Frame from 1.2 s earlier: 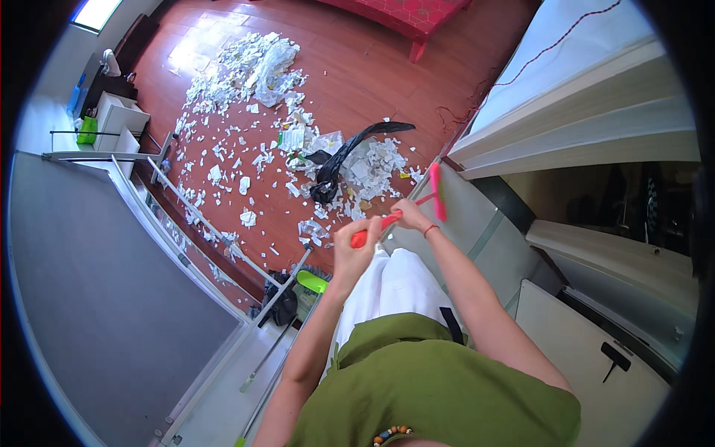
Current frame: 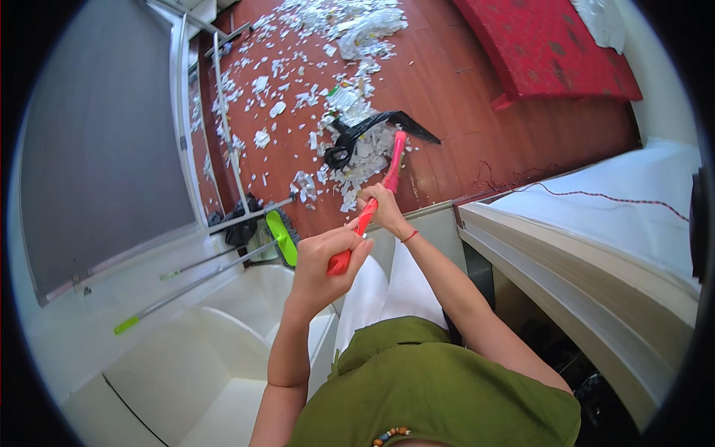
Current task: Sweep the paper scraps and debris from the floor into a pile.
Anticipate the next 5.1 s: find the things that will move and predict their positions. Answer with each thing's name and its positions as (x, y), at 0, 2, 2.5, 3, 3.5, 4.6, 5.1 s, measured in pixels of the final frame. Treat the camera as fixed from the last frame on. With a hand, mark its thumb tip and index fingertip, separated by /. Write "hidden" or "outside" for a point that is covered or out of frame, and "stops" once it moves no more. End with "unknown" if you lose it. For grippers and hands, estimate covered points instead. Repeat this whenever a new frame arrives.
left hand: (364, 243)/(357, 252) (423, 407)/(421, 404) (438, 380)/(434, 376) (442, 367)/(442, 362) (455, 368)/(456, 366) (433, 358)/(426, 367) (372, 360)/(373, 372)
right hand: (357, 205)/(367, 206) (381, 327)/(385, 327) (389, 320)/(394, 319) (383, 320)/(387, 319) (390, 322)/(395, 320) (392, 289)/(400, 279) (361, 289)/(364, 282)

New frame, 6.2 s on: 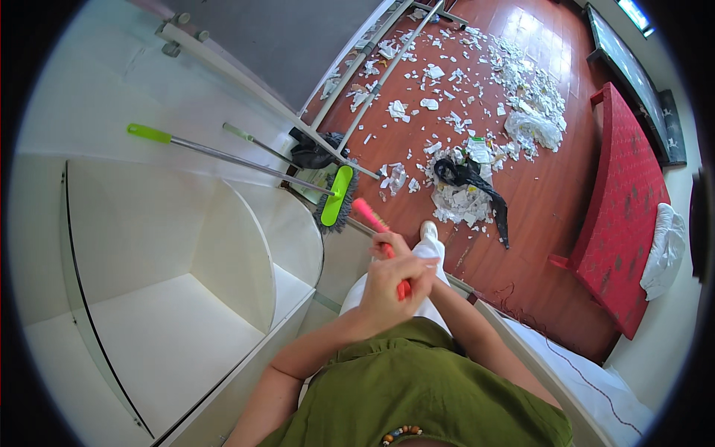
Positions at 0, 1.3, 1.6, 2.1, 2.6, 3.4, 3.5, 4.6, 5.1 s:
left hand: (422, 269)/(410, 283) (456, 214)/(450, 221) (509, 239)/(503, 243) (499, 225)/(489, 229) (544, 210)/(538, 211) (514, 153)/(508, 153) (503, 154)/(498, 154) (519, 86)/(511, 84) (514, 79)/(511, 79)
right hand: (374, 251)/(379, 250) (393, 249)/(398, 247) (428, 238)/(432, 237) (411, 227)/(414, 220) (453, 168)/(455, 174) (428, 130)/(426, 130) (418, 136)/(417, 135) (437, 104)/(441, 104) (443, 106)/(445, 106)

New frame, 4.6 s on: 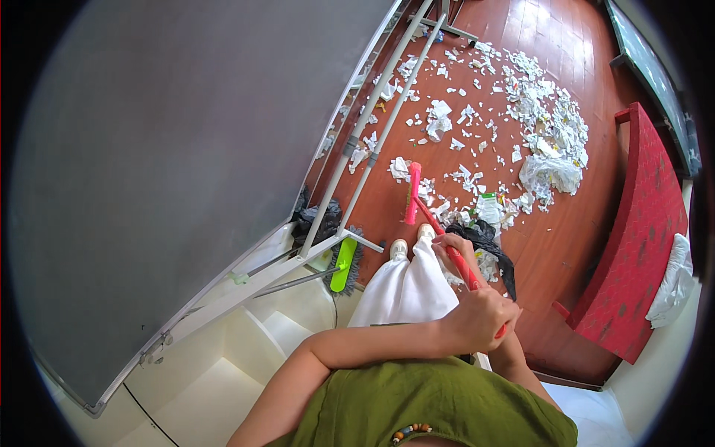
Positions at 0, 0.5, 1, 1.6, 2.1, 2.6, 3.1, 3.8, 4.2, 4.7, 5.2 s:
left hand: (510, 318)/(499, 320) (516, 285)/(513, 283) (526, 268)/(516, 272) (545, 218)/(530, 226) (483, 205)/(483, 135) (444, 192)/(438, 189) (418, 169)/(418, 166) (464, 147)/(468, 144) (439, 135)/(442, 131) (457, 116)/(460, 113) (531, 141)/(533, 138)
right hand: (432, 248)/(436, 246) (441, 237)/(443, 235) (437, 213)/(441, 213) (472, 169)/(477, 172) (486, 156)/(477, 161) (497, 153)/(492, 164) (472, 131)/(471, 140) (533, 122)/(529, 129) (502, 105)/(501, 112) (522, 97)/(522, 102) (604, 141)/(595, 151)

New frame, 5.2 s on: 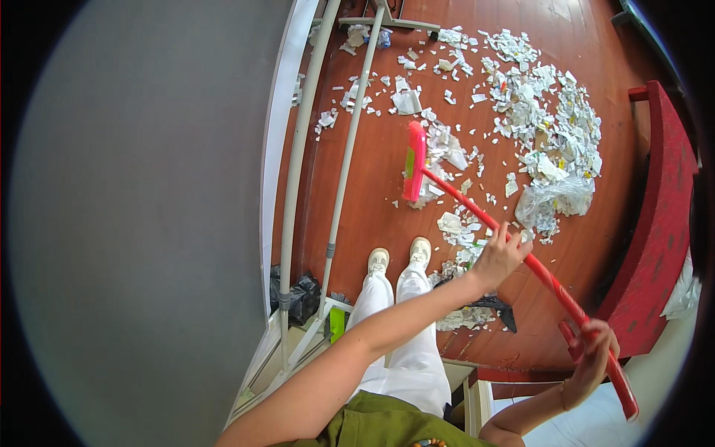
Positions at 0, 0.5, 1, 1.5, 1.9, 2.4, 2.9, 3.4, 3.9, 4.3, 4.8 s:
small blue plastic wrapper: (384, 38) (384, 38) (384, 38) (384, 38) (384, 38) (384, 38) (384, 38) (384, 38) (384, 38) (384, 38) (417, 30)
left hand: (515, 248)/(518, 244) (443, 259)/(448, 252) (523, 269)/(533, 262) (506, 208)/(520, 198) (472, 170)/(482, 167) (449, 180)/(452, 177) (427, 141)/(430, 136) (446, 113)/(451, 107) (523, 161)/(527, 158) (454, 122)/(457, 120) (453, 104)/(457, 100)
right hand: (607, 331)/(586, 340) (513, 320)/(499, 322) (621, 385)/(595, 391) (670, 336)/(641, 333) (646, 189)/(622, 197) (563, 147)/(553, 157) (532, 95)/(522, 102) (565, 92)/(553, 96) (645, 212)/(634, 215) (554, 169)/(546, 167) (565, 148)/(554, 148)

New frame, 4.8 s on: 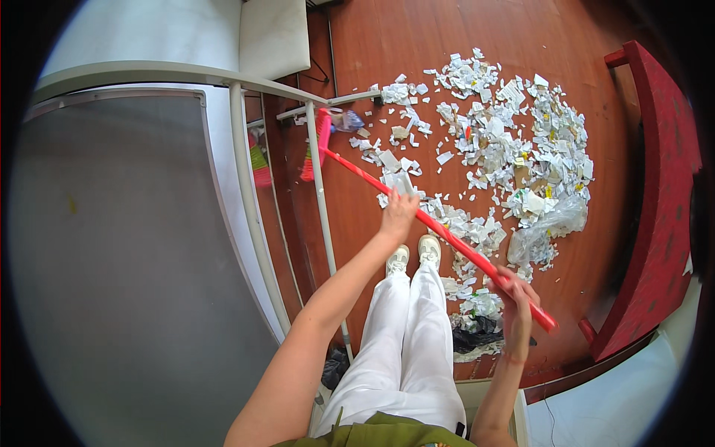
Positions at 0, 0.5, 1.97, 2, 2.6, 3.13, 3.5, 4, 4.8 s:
small blue plastic wrapper: (347, 121) (357, 123) (424, 161) (425, 162) (427, 162) (433, 173) (479, 206) (469, 190) (460, 177)
left hand: (408, 207)/(411, 201) (390, 183)/(394, 177) (459, 256)/(458, 254) (463, 257)/(463, 256) (380, 215)/(383, 206) (462, 270)/(468, 263) (511, 337)/(540, 308) (584, 271)/(611, 250) unknown
right hand: (519, 282)/(506, 284) (513, 223)/(502, 227) (544, 383)/(530, 390) (552, 385)/(537, 393) (486, 246)/(476, 257) (512, 378)/(508, 382) (562, 373)/(544, 377) (427, 87)/(423, 101) (523, 161)/(519, 177)

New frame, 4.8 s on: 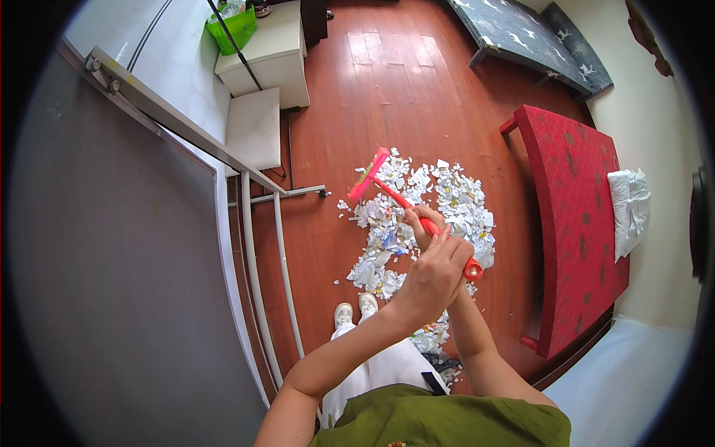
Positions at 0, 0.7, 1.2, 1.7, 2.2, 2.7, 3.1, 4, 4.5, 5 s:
left hand: (464, 265)/(464, 252) (471, 301)/(470, 295) (449, 280)/(439, 280) (459, 284)/(446, 286) (471, 326)/(447, 328) (428, 315)/(424, 312) (425, 322)/(412, 326) (438, 361)/(431, 362) (419, 304)/(410, 304) (445, 355)/(432, 356)
right hand: (404, 210)/(405, 217) (417, 242)/(416, 252) (403, 231)/(404, 238) (395, 236)/(399, 245) (374, 290)/(382, 295) (355, 272)/(361, 277) (350, 278)/(355, 282) (375, 302)/(378, 305) (370, 241)/(375, 248) (371, 299)/(377, 299)

